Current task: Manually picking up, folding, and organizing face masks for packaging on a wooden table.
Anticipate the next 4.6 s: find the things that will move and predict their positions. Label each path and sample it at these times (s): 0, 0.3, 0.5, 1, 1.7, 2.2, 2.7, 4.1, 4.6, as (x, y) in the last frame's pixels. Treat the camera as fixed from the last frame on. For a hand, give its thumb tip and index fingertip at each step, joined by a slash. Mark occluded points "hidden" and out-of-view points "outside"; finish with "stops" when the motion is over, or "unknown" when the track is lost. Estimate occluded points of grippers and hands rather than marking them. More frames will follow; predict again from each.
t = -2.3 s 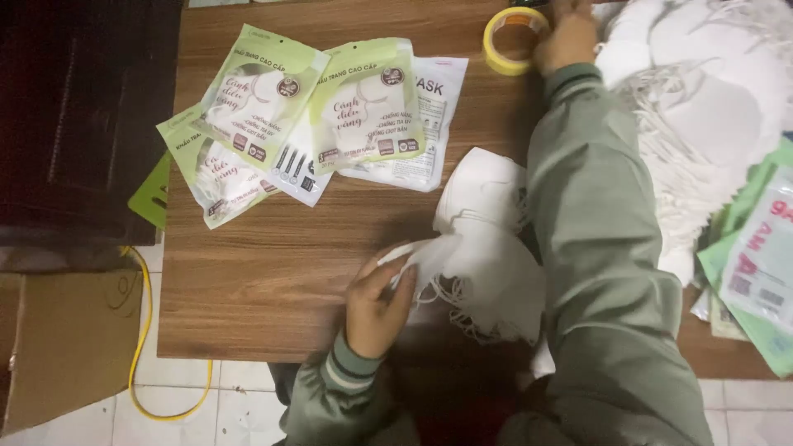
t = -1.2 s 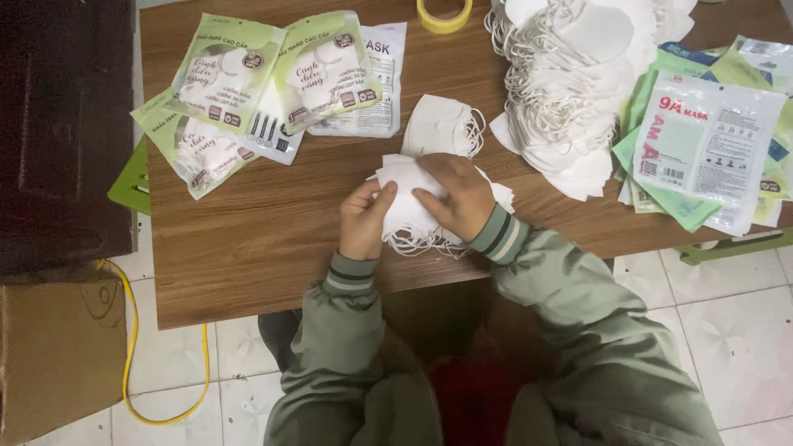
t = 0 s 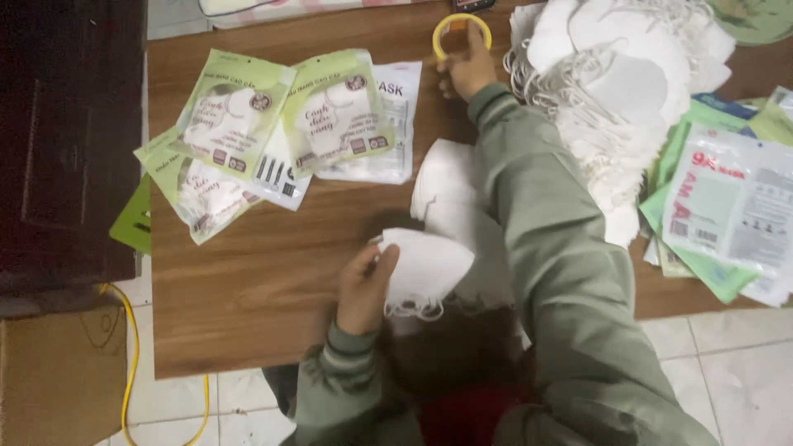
stack of white face masks: (424, 266) (416, 271) (416, 269) (414, 269) (414, 263) (419, 270) (421, 269) (412, 258) (419, 251)
left hand: (393, 248)/(398, 259) (387, 253)/(395, 260) (387, 252)/(394, 259) (383, 254)/(393, 254) (384, 243)/(391, 247) (401, 243)/(402, 250) (402, 241)/(404, 243) (386, 243)/(392, 237) (389, 235)/(396, 235)
right hand: (457, 62)/(469, 16) outside/(436, 4) outside/(433, 2) outside (422, 198)/(411, 182) (426, 257)/(418, 234) (435, 243)/(432, 234) (458, 14)/(453, 21) (431, 95)/(424, 82)

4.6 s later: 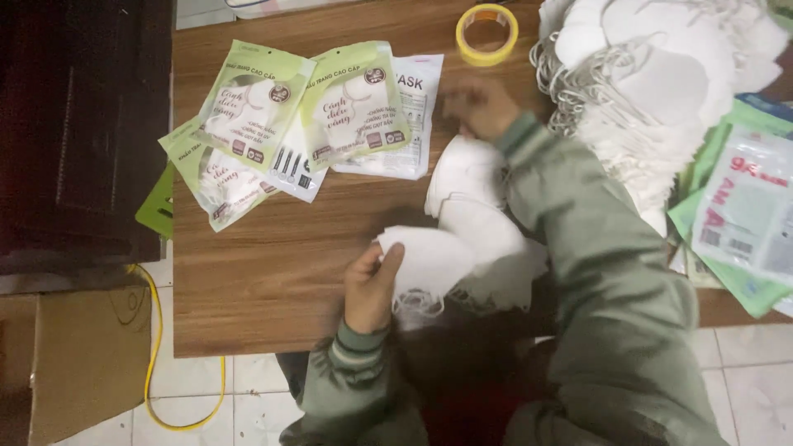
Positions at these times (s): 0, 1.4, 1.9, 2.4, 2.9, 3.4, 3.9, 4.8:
stack of white face masks: (428, 264) (423, 268) (431, 271) (435, 285) (406, 261) (402, 260) stops
white folded face mask: hidden hidden hidden hidden (458, 257) (469, 235) (473, 238) (469, 242)
left hand: (399, 247)/(405, 248) (390, 245)/(397, 245) (405, 258)/(413, 254) (419, 261)/(422, 257) (383, 248)/(387, 242) (377, 246)/(381, 241) (376, 243)/(380, 238) (371, 242)/(378, 239)
right hand: (446, 106)/(440, 94) (448, 255)/(449, 251) (444, 243)/(448, 235) (439, 254)/(437, 242) (456, 287)/(451, 233) (469, 279)/(460, 227) (467, 235)/(477, 210) (486, 225)/(482, 208)

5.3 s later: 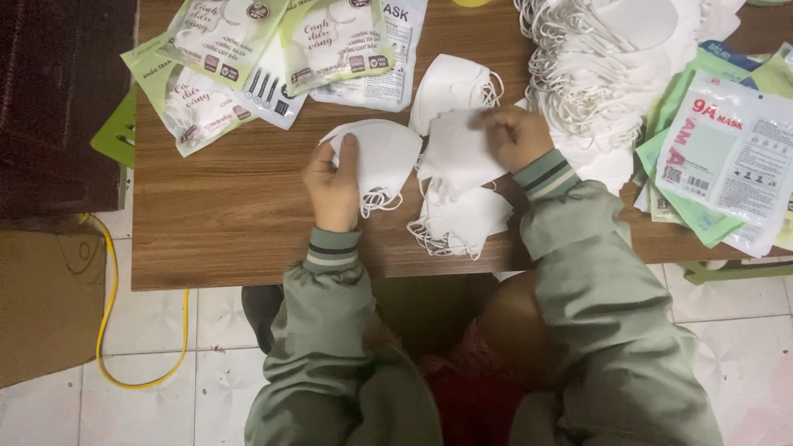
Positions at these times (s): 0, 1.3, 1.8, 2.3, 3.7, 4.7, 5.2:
stack of white face masks: (379, 157) (385, 162) (383, 160) (388, 168) (385, 162) (370, 160) (415, 183)
white folded face mask: (460, 150) (455, 147) (457, 140) (434, 174) hidden hidden hidden
white folded face mask: hidden hidden hidden hidden (459, 140) (440, 166) (425, 179)
left hand: (352, 138)/(356, 136) (359, 142)/(363, 141) (354, 140)/(362, 140) (372, 142)/(379, 143) (343, 142)/(352, 140) (355, 142)/(357, 139) (402, 154)/(409, 154)
right hand: (492, 123)/(473, 126) (468, 152)/(470, 124) (471, 125)/(472, 109) (436, 153)/(434, 147) (486, 110)/(474, 110) (466, 134)/(456, 133) (430, 145)/(427, 141)

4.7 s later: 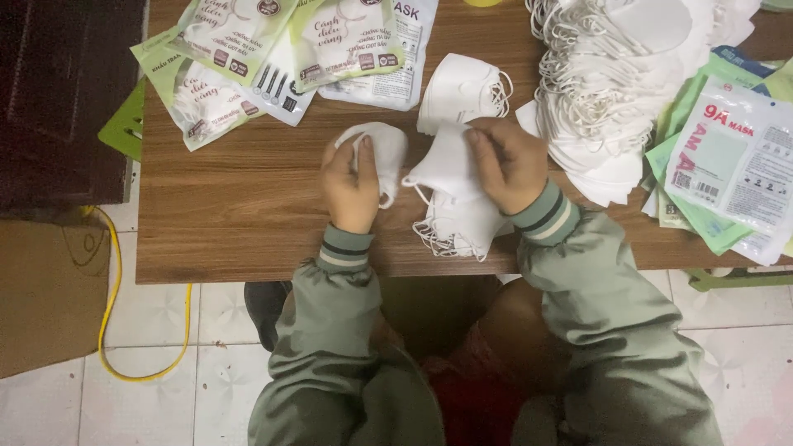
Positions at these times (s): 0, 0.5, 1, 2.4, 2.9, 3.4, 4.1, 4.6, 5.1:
stack of white face masks: (378, 157) (423, 181) (427, 183) (387, 153) stops
white folded face mask: (449, 165) (433, 177) hidden hidden hidden hidden hidden hidden hidden
white folded face mask: hidden (496, 144) (496, 144) (466, 145) (474, 147) (474, 147) (459, 145) stops
left hand: (363, 139)/(366, 136) (410, 152)/(417, 152) (418, 155)/(416, 136) (379, 149)/(379, 135) stops
right hand: (476, 133)/(466, 132) (438, 143)/(436, 139) (424, 155)/(423, 138) (468, 171)/(486, 111) (492, 135)/(493, 98) (495, 129)/(488, 104) (468, 163)/(477, 118) (470, 155)/(482, 117) (482, 133)/(485, 123)

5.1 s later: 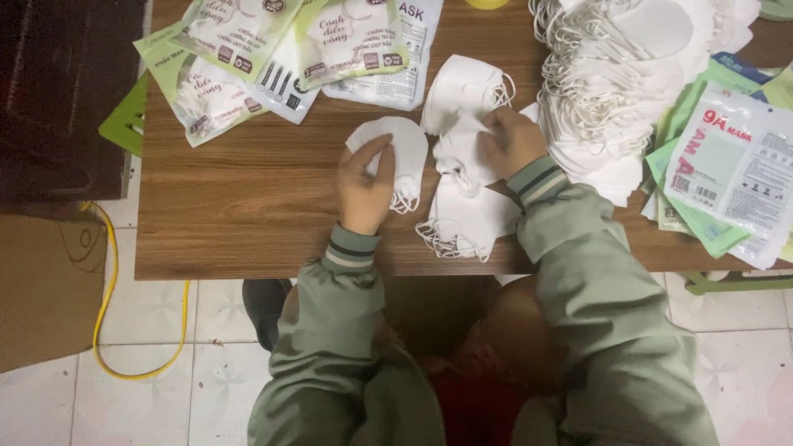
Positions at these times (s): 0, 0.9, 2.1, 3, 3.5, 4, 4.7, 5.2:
stack of white face masks: (392, 156) (408, 158) (404, 160) (404, 161) (392, 156) (401, 160) (422, 176) (422, 176)
white folded face mask: (466, 149) (439, 184) hidden hidden hidden hidden hidden hidden
white folded face mask: hidden (474, 135) (474, 135) (468, 147) (478, 127) (447, 166) (442, 182) (440, 182)
left hand: (387, 147)/(388, 137) (412, 149)/(416, 143) (395, 151)/(399, 148) (396, 150)/(399, 148) (388, 144)/(387, 143) (399, 147)/(405, 149) (419, 150)/(423, 152) (418, 148)/(424, 158)
right hand: (484, 135)/(487, 125) (439, 167)/(435, 161) (479, 156)/(490, 114) (478, 156)/(489, 128) (501, 106)/(503, 100) (451, 146)/(448, 145) (437, 156)/(433, 156) (432, 158)/(431, 158)

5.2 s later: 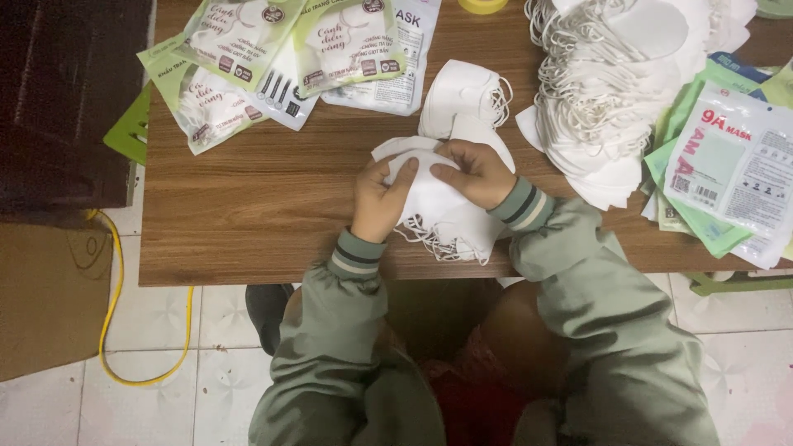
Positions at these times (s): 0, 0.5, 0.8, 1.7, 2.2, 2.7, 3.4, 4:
stack of white face masks: (419, 181) (396, 164) (386, 158) (386, 159) (388, 160) (387, 160) (399, 169) (417, 182)
white folded face mask: (429, 188) (406, 170) hidden hidden hidden hidden hidden hidden
white folded face mask: (481, 134) (481, 134) (481, 134) (481, 134) (458, 148) (464, 151) (434, 175) (428, 182)
left hand: (414, 154)/(420, 163) (385, 148)/(390, 148) (372, 144)/(380, 143) (373, 142)/(381, 143) (376, 144)/(382, 142) (375, 143)/(385, 143) (398, 150)/(407, 157) (419, 161)/(416, 167)
right hand: (428, 163)/(428, 163) (441, 162)/(444, 153) (455, 221)/(455, 170) (469, 162)/(485, 118) (465, 164)/(483, 121) (483, 148)/(484, 134) (442, 159)/(443, 158) (421, 168)/(423, 152)

